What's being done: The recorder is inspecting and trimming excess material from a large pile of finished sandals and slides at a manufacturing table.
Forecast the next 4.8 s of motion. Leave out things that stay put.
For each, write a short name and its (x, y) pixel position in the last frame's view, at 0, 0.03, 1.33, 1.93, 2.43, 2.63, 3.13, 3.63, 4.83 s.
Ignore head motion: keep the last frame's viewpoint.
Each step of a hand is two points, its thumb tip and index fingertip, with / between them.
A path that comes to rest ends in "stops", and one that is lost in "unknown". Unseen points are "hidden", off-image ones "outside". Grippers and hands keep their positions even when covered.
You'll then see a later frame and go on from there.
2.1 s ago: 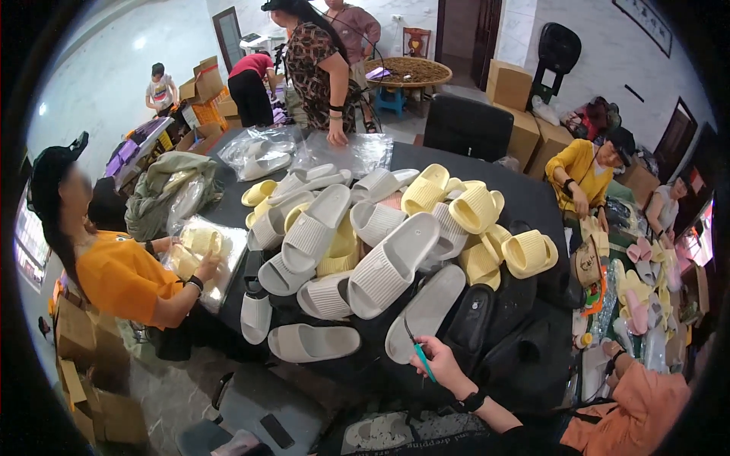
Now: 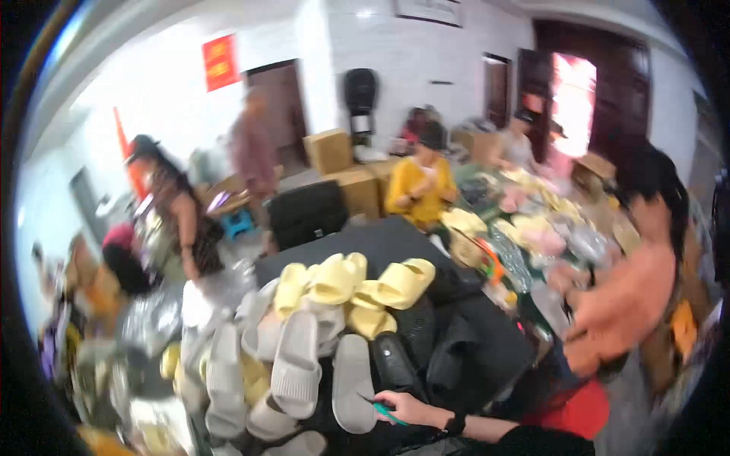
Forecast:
teal-handled scissors: (382, 408) (384, 407) (403, 401) (402, 403) (402, 406) (402, 407) (398, 405) (407, 383) (403, 393)
gray ribbed slide: (352, 382) (352, 382) (352, 382) (352, 382) (352, 382) (352, 382) (352, 382) (349, 375) (364, 365)
left hand: outside outside outside outside (363, 426)/(385, 409) (260, 370)/(259, 354) (342, 425)/(329, 420) (337, 415)/(327, 404) (355, 398)/(354, 392)
right hand: (374, 416)/(371, 400) (376, 416)/(374, 400) (396, 410)/(397, 394) (395, 413)/(394, 396) (398, 412)/(397, 398) (395, 413)/(393, 399) (390, 410)/(388, 397) (403, 391)/(400, 377) (395, 399)/(396, 386)

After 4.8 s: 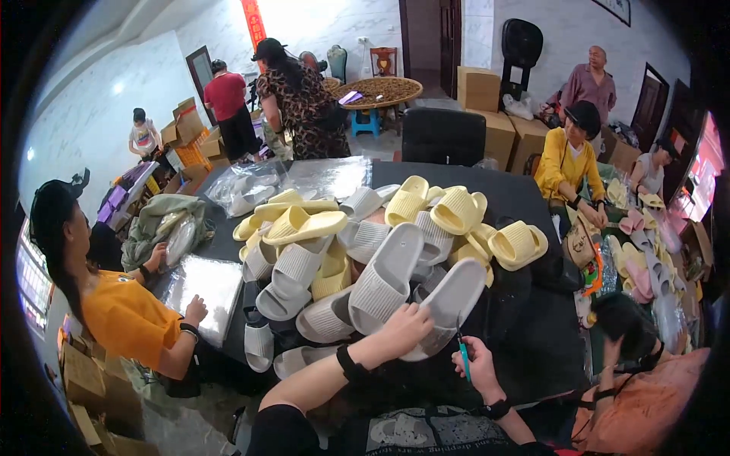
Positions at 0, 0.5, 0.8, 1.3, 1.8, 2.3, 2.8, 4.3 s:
teal-handled scissors: (463, 351) (465, 356) (475, 353) (483, 357) (437, 359) (432, 359) (425, 352) (519, 321)
gray ribbed slide: (447, 306) (426, 294) (426, 296) (359, 338) (377, 326) (387, 336) (383, 371) (358, 330)
gray ribbed slide: (386, 277) (377, 263) (375, 279) (348, 277) (312, 289) (335, 297) (374, 322) (447, 325)
left hand: (420, 333)/(422, 327) (410, 312)/(403, 299) (424, 320)/(410, 307) (329, 314)/(325, 329) (322, 336)/(316, 321) (333, 340)/(331, 321) (368, 355)/(372, 340) (376, 369)/(379, 362)
right hand: (454, 354)/(460, 341) (457, 357)/(463, 345) (467, 354)/(472, 341) (469, 360)/(482, 336) (429, 364)/(437, 334) (427, 360)/(432, 339) (421, 354)/(427, 333) (504, 329)/(518, 305)

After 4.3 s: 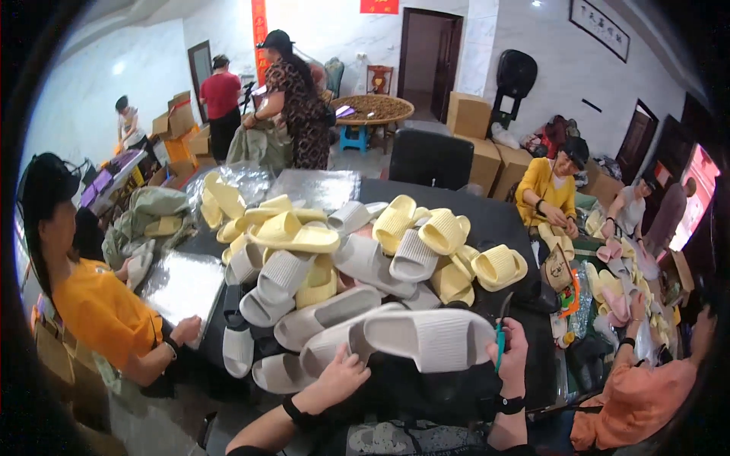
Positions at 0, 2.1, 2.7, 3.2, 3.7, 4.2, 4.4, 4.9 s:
teal-handled scissors: (501, 336) (466, 361) (489, 371) (459, 359) (451, 363) (451, 360) (449, 358) (443, 360)
gray ribbed slide: (342, 340) (348, 340) (497, 286) stops
gray ribbed slide: (431, 339) (423, 355) (494, 310) stops
gray ribbed slide: hidden hidden (279, 210) (279, 210) (279, 210) (387, 276) (389, 292) (354, 297)
left hand: (359, 379)/(362, 373) (296, 330)/(303, 326) (307, 349)/(305, 338) (277, 319)/(270, 306) (350, 301)/(347, 276) (380, 315)/(379, 315) (382, 324)/(381, 323) (317, 319)/(329, 312)
right hand: (486, 343)/(500, 322) (456, 364)/(459, 348) (494, 358)/(492, 357) (449, 361)/(458, 348) (442, 367)/(451, 351) (441, 360)/(448, 348) (438, 358)/(446, 346) (432, 358)/(438, 345)

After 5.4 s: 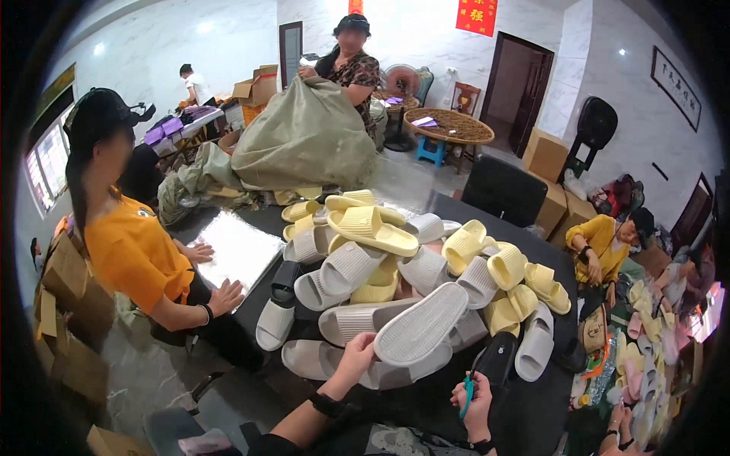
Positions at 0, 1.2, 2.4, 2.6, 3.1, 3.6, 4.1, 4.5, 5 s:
teal-handled scissors: (468, 390) (449, 393) (403, 389) (399, 389) (394, 387) (399, 379) (413, 381) (425, 385) (437, 381)
gray ribbed slide: (422, 325) (398, 316) (406, 344) (406, 344) (406, 344) (406, 344) (406, 344) (409, 345) (405, 337)
left hand: (377, 341)/(381, 337) (362, 344)/(365, 339) (369, 376)/(369, 378) (367, 375)/(367, 378) (366, 379)/(364, 382) (335, 366)/(336, 369) (321, 369)/(318, 358) (378, 373)/(377, 345) (381, 364)/(380, 358)
right hand: (458, 385)/(467, 375) (440, 395)/(450, 377) (406, 394)/(406, 379) (400, 392)/(401, 378) (395, 389)/(395, 378) (398, 385)/(398, 368) (410, 385)/(413, 369) (421, 391)/(427, 375) (429, 387)/(438, 371)

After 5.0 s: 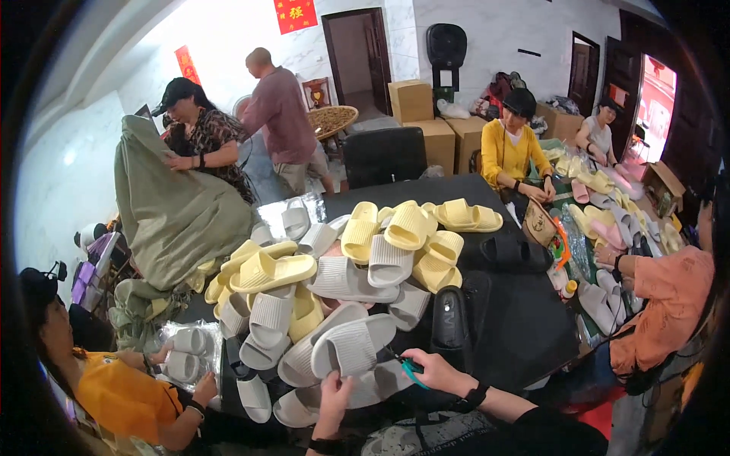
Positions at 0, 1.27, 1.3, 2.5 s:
teal-handled scissors: (407, 365) (470, 301) (473, 299) (441, 344)
gray ribbed slide: (354, 345) (424, 328) (426, 326) (395, 358)
gray ribbed slide: (379, 383) (340, 356) (339, 353) (355, 390)
left hand: (352, 379)/(349, 374) (304, 352)/(300, 339) (295, 350)/(291, 339) (319, 393)/(307, 381)
right hand: (404, 374)/(402, 356) (457, 304)/(468, 285) (462, 300)/(473, 282) (430, 343)/(436, 331)

